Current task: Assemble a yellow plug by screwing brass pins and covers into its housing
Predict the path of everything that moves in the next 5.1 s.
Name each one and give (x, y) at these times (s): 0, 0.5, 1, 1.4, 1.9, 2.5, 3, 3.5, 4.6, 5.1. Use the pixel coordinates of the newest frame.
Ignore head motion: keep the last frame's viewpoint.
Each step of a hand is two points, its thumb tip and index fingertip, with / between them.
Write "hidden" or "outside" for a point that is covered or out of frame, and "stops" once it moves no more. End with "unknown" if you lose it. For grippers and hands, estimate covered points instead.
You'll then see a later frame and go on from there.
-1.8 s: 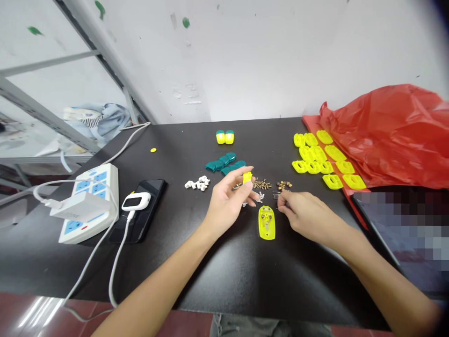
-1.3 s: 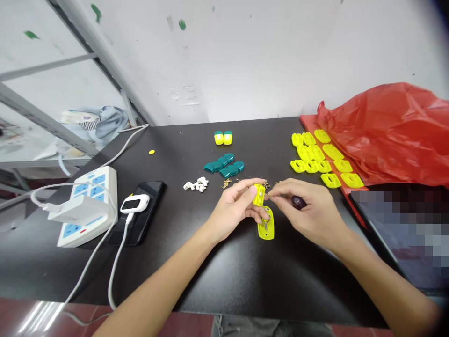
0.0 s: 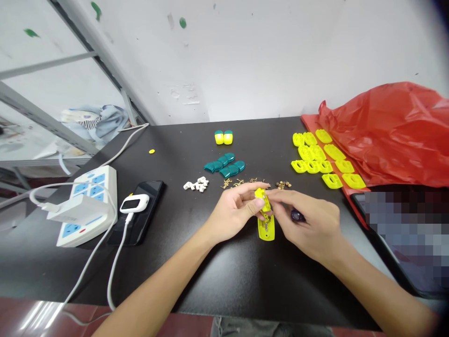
yellow cover with white button: (262, 199) (258, 195) (261, 196) (261, 197) (261, 197) (263, 198) (263, 197) (278, 183) (275, 184) (270, 190)
yellow oval plug housing: (266, 226) (266, 226) (266, 226) (266, 226) (266, 226) (266, 226) (266, 226) (266, 226) (267, 219) (260, 203)
purple-handled screwdriver: (296, 215) (295, 209) (293, 213) (292, 214) (290, 212) (291, 210) (294, 211) (311, 195) (307, 211) (307, 199)
left hand: (269, 202)/(272, 189) (266, 195)/(266, 185) (263, 203)/(269, 179) (263, 204)/(270, 182) (263, 203)/(271, 184) (268, 217)/(277, 184) (267, 213)/(266, 190) (248, 217)/(263, 179) (268, 232)/(263, 217) (265, 211)/(263, 196)
right hand: (276, 201)/(268, 200) (271, 205)/(267, 194) (274, 203)/(265, 198) (274, 202)/(264, 199) (272, 203)/(264, 199) (272, 204)/(266, 196) (273, 206)/(263, 198) (282, 187)/(282, 184) (282, 184)/(285, 186) (275, 193)/(271, 189)

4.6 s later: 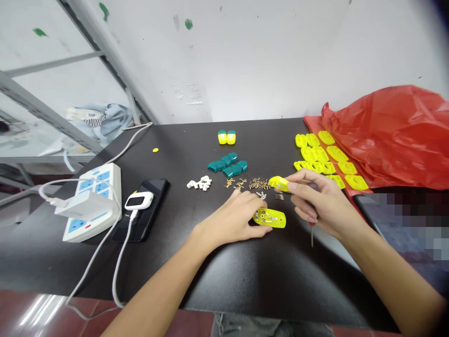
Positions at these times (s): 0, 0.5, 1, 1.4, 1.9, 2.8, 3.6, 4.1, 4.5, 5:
yellow cover with white button: (279, 183) (274, 189) (273, 192) (273, 193) (272, 194) (266, 198) (271, 197) (269, 196) (264, 198) (266, 201)
yellow oval plug housing: (270, 218) (265, 201) (263, 197) (263, 196) (263, 197) (258, 197) (267, 191) (267, 188) (266, 190) (270, 194)
purple-handled screwdriver: (311, 211) (311, 198) (310, 200) (308, 200) (307, 202) (297, 217) (304, 203) (304, 204) (305, 202) (309, 200)
left hand: (270, 231)/(266, 216) (268, 210)/(267, 195) (270, 206)/(264, 192) (270, 207)/(265, 190) (271, 208)/(264, 191) (273, 209)/(269, 192) (277, 209)/(266, 181) (276, 202)/(267, 175) (272, 203)/(270, 174) (269, 206)/(275, 179)
right hand: (286, 183)/(289, 185) (279, 192)/(275, 188) (276, 199)/(273, 190) (275, 199)/(273, 192) (275, 202)/(272, 194) (275, 209)/(267, 208) (270, 205)/(270, 194) (268, 208)/(271, 198) (273, 200)/(273, 195) (283, 195)/(275, 178)

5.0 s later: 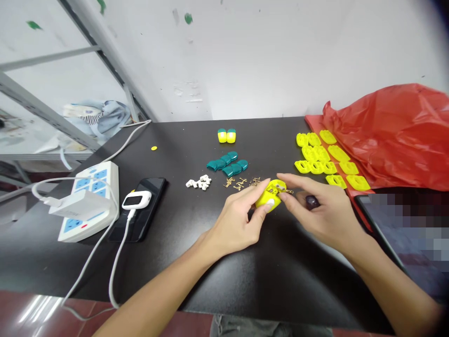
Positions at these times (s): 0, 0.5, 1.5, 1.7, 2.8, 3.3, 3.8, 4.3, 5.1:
yellow cover with white button: (267, 201) (268, 201) (265, 201) (266, 205) (263, 204) (255, 195) (253, 196) (252, 196) (246, 188)
yellow oval plug housing: (272, 195) (271, 195) (269, 195) (270, 200) (267, 201) (261, 193) (258, 198) (259, 199) (256, 191)
purple-handled screwdriver: (311, 201) (308, 201) (312, 192) (299, 172) hidden (274, 154) (293, 192) (290, 201) (303, 188)
teal plug cover: (232, 155) (232, 155) (232, 155) (232, 155) (232, 154) (254, 157) (267, 192) (268, 193) (265, 179)
left hand: (270, 207)/(277, 179) (271, 208)/(275, 179) (268, 203)/(270, 180) (269, 208)/(273, 189) (266, 207)/(271, 192) (263, 194)/(267, 184) (263, 194)/(265, 186) (258, 192)/(258, 186) (261, 187)/(261, 190)
right hand: (284, 196)/(277, 178) (284, 195)/(275, 179) (284, 187)/(280, 176) (274, 171)/(267, 165) (234, 158)/(229, 155) (254, 164)/(245, 159) (272, 195)/(264, 191) (272, 199)/(256, 191) (275, 182)/(280, 178)

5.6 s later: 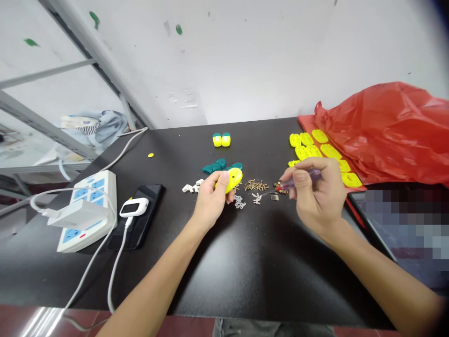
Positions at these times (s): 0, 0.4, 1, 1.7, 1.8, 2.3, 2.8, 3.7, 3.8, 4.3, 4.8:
yellow oval plug housing: (232, 180) (232, 181) (235, 183) (234, 184) (234, 185) (242, 192) stops
purple-handled screwdriver: (296, 180) (285, 179) (280, 181) (285, 178) (287, 177) (290, 177) (284, 190) (294, 181) (299, 179) (295, 184) (290, 192)
left hand: (231, 170)/(233, 183) (235, 174)/(234, 180) (236, 180)/(237, 181) (236, 178)/(237, 185) (237, 179)/(238, 188) (247, 182)/(246, 196) (252, 186)/(249, 197) stops
right hand: (295, 172)/(296, 169) (278, 178)/(280, 175) (274, 181)/(275, 178) (280, 176)/(283, 173) (287, 171)/(291, 170) (287, 169)/(294, 168) (278, 190)/(280, 188) (289, 176)/(295, 171) (297, 173)/(303, 169) (293, 178)/(297, 174) (282, 189)/(284, 186)

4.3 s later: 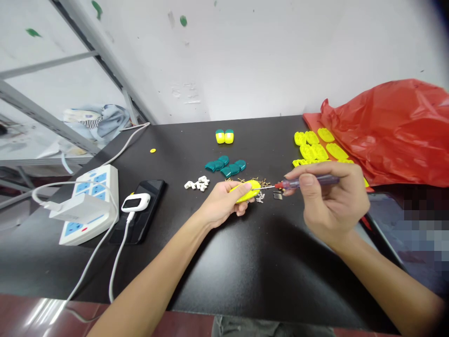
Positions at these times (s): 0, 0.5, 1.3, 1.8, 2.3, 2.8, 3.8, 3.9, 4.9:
yellow oval plug housing: (246, 191) (247, 191) (248, 192) (259, 205) (260, 204) (259, 204) stops
purple-handled screwdriver: (303, 183) (297, 191) (288, 193) (294, 198) (294, 198) (291, 201) (288, 197) (290, 199) (284, 201)
left hand: (258, 184)/(254, 196) (258, 185)/(255, 195) (258, 185)/(255, 196) (270, 198)/(268, 208) (272, 198)/(267, 209) (273, 195)/(266, 207) (271, 195)/(266, 206) stops
right hand: (300, 176)/(306, 172) (288, 187)/(292, 185) (283, 203)/(289, 169) (297, 204)/(305, 181) (297, 202)/(298, 189) (298, 209)/(295, 201) (294, 204)/(297, 189) (288, 203)/(295, 198) (281, 204)/(277, 204)

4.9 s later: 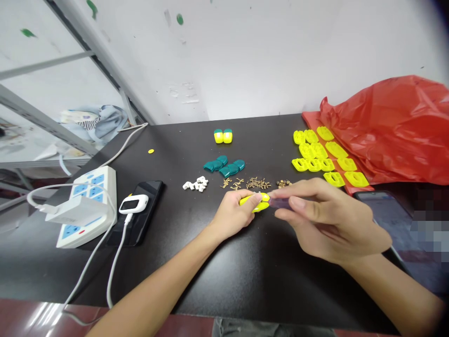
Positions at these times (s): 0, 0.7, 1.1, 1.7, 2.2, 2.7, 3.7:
right hand: (279, 205)/(274, 205) (284, 208)/(285, 206) (280, 208)/(283, 209) (280, 205)/(278, 204) (283, 205)/(278, 204) (286, 201)/(274, 202) (281, 204)/(274, 203)

